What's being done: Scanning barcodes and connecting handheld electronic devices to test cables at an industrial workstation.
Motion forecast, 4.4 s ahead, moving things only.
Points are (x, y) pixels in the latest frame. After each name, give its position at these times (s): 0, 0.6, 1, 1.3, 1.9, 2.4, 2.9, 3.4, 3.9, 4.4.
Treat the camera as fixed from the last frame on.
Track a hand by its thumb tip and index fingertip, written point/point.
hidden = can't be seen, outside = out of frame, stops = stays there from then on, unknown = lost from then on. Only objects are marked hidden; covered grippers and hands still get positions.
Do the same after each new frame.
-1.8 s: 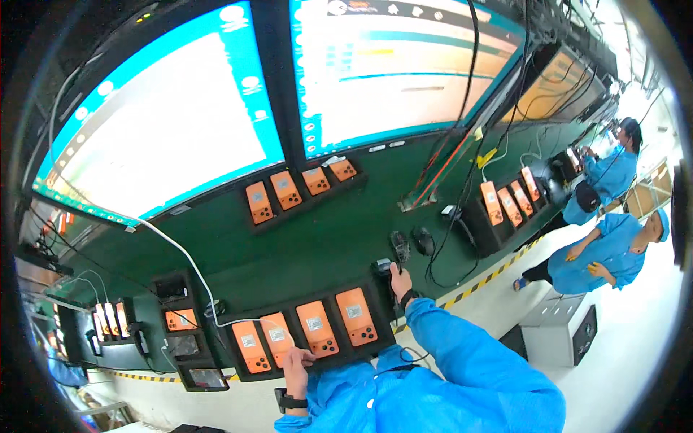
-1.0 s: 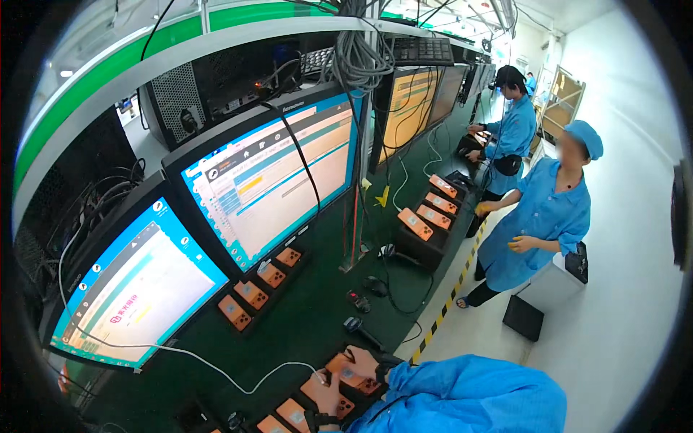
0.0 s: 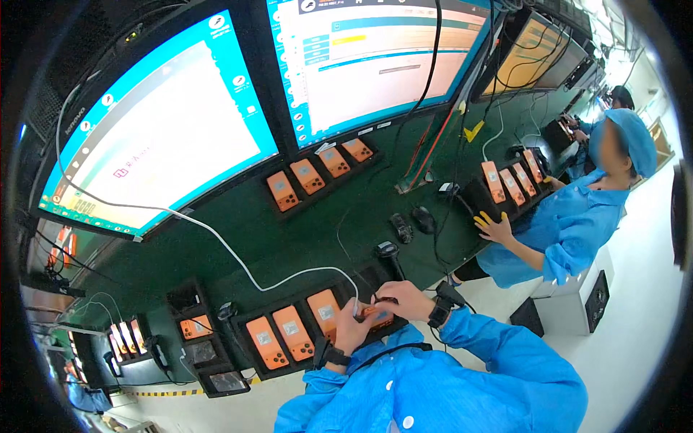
black barcode scanner: (228, 315) (228, 315) (228, 315) (235, 316) (258, 355) (231, 339) (228, 324) stops
white USB cable: (211, 231) (192, 249) (232, 232) (235, 235) (230, 233) (234, 233) (247, 216) (219, 220) (214, 241) (207, 248)
orange smartphone: (377, 314) (366, 302) (354, 296) stops
left hand: (376, 314)/(366, 311) (328, 324)/(339, 326) (265, 333)/(263, 331) (246, 328)/(235, 326) (270, 369)/(269, 368) (246, 350)/(240, 347) (268, 346)/(254, 334) (269, 337)/(266, 332) (275, 349)/(272, 345) (269, 340)/(266, 336)
right hand: (380, 308)/(377, 302) (344, 288)/(344, 277) (323, 318)/(325, 328) (298, 332)/(295, 334) (266, 329)/(274, 330) (288, 327)/(287, 334) (298, 328)/(296, 329) (273, 326)/(275, 325) (264, 339)/(264, 336) (278, 338)/(278, 328)

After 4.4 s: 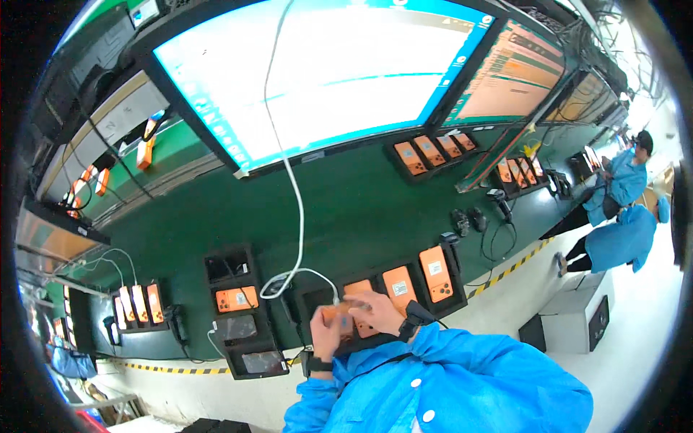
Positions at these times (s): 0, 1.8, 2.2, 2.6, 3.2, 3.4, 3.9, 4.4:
white USB cable: (300, 206) (284, 230) (284, 230) (284, 230) (284, 230) (284, 230) hidden hidden
orange smartphone: (338, 320) (317, 302) (317, 302) (317, 302) (317, 302) (317, 302) hidden hidden
white USB cable: hidden (98, 249) (98, 249) (98, 249) (98, 249) (98, 249) (98, 249) (108, 272)
white USB cable: hidden (115, 252) (115, 252) (115, 252) (115, 252) (115, 252) (115, 252) (124, 292)
left hand: (338, 313)/(334, 309) (329, 410)/(327, 407) outside/(293, 432) outside (165, 386)/(165, 384) (138, 361)/(139, 359) (134, 306)/(135, 304) (132, 295)/(132, 299)
right hand: (355, 310)/(353, 300) (426, 309)/(426, 311) (295, 377)/(297, 374) (232, 402)/(234, 399) (168, 358)/(170, 356) (166, 353)/(168, 351) (152, 302)/(157, 296) (143, 289)/(151, 292)

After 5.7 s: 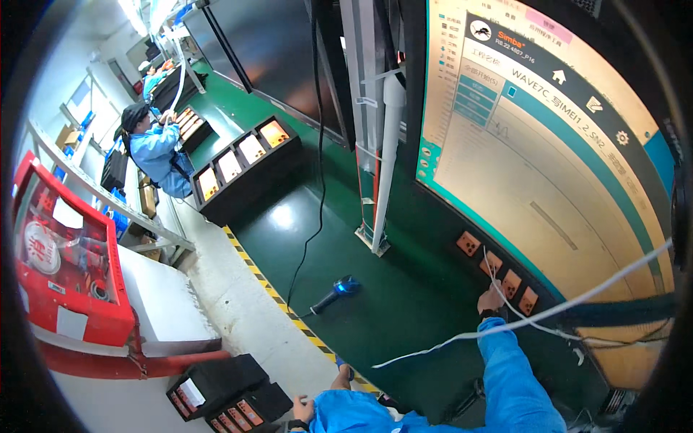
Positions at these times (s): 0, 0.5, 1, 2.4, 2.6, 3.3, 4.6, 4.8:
white USB cable: (552, 331) (526, 366) (521, 385) stops
black foam tray of four orange phones: (243, 158) (243, 158) (243, 158) (240, 167) (233, 171) hidden hidden hidden
orange smartphone: (274, 134) (274, 134) (274, 134) (265, 138) (255, 141) hidden hidden hidden
left hand: (312, 400)/(304, 395) (281, 384)/(282, 380) (251, 359)/(253, 357) (214, 215)/(235, 227) (211, 220)/(230, 230) unknown
right hand: (489, 287)/(493, 282) (428, 367)/(447, 368) (338, 359)/(338, 359) (199, 235)/(202, 211) (195, 241)/(197, 218) (280, 173)/(287, 178) unknown

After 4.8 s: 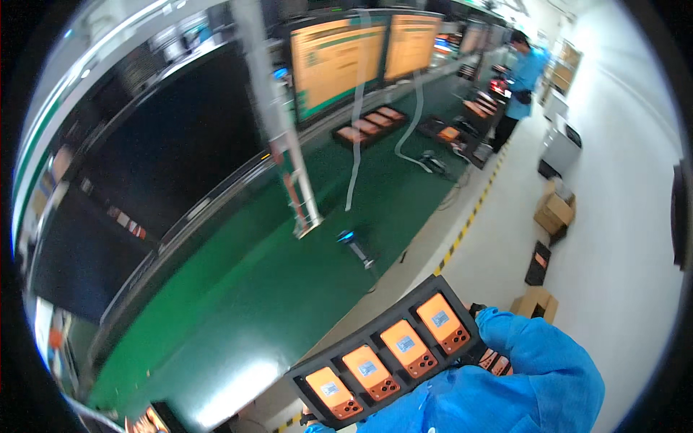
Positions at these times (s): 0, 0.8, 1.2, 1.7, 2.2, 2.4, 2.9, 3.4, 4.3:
white USB cable: (414, 121) (414, 121) (414, 121) (414, 121) (414, 121) (414, 121) (414, 121) (414, 121) (365, 53)
black barcode scanner: (432, 162) (432, 162) (432, 162) (432, 162) (402, 160) (409, 145) (410, 154) (402, 161) (396, 146)

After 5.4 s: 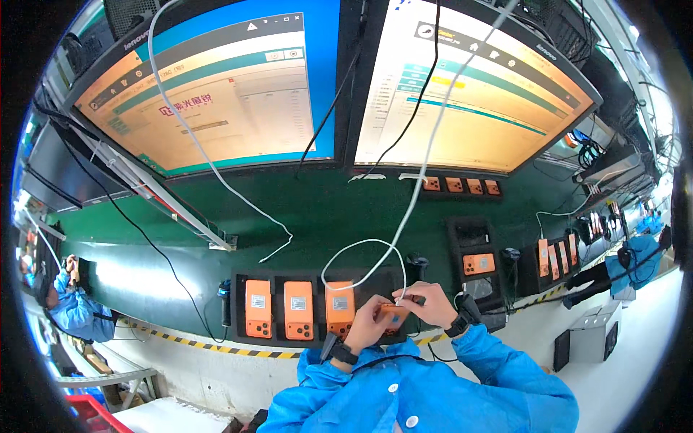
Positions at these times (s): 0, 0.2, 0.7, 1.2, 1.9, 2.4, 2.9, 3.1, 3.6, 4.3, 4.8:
white USB cable: (222, 181) (222, 181) (222, 181) (134, 215) (203, 200) (204, 193) (205, 192) (202, 196) (194, 193) (193, 192) (179, 175)
white USB cable: (412, 206) (413, 197) (392, 214) stops
black and blue barcode scanner: (225, 296) (225, 296) (225, 296) (222, 301) (217, 308) (242, 317) (219, 299) (227, 291) (212, 288) (212, 288) hidden
orange smartphone: (392, 317) (385, 307) (387, 295) stops
left hand: (391, 315)/(390, 305) (364, 308)/(361, 300) (290, 243)/(277, 227) (196, 256)/(210, 262) (228, 318)/(229, 324) (252, 329)/(249, 339) (231, 310)/(227, 312) (236, 301)/(227, 294) (260, 319)/(258, 310) (260, 323)/(257, 315) (252, 292)/(234, 275)
right hand: (401, 304)/(398, 296) (395, 285)/(396, 272) (347, 301)/(357, 283) (318, 298)/(319, 298) (319, 304)/(308, 307) (285, 292)/(276, 298) (250, 305)/(263, 306) (254, 299)/(267, 299) (260, 298)/(260, 299) (251, 313)/(255, 306) (367, 331)/(383, 322)

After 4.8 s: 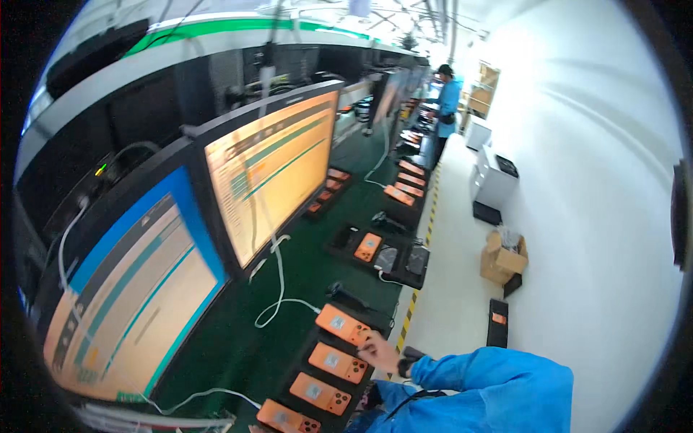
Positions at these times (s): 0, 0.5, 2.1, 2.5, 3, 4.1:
white USB cable: (384, 154) (384, 154) (384, 154) (384, 154) (384, 154) (364, 153)
left hand: (278, 421)/(255, 425) (416, 385)/(411, 378) (471, 210)/(469, 212) (454, 198)/(452, 200) (397, 188)/(391, 187) (392, 194)/(392, 199)
right hand: (361, 355)/(361, 341) (453, 378)/(458, 372) (477, 261)/(474, 265) (467, 225)/(465, 228) (409, 165)/(407, 161) (406, 166)/(405, 167)

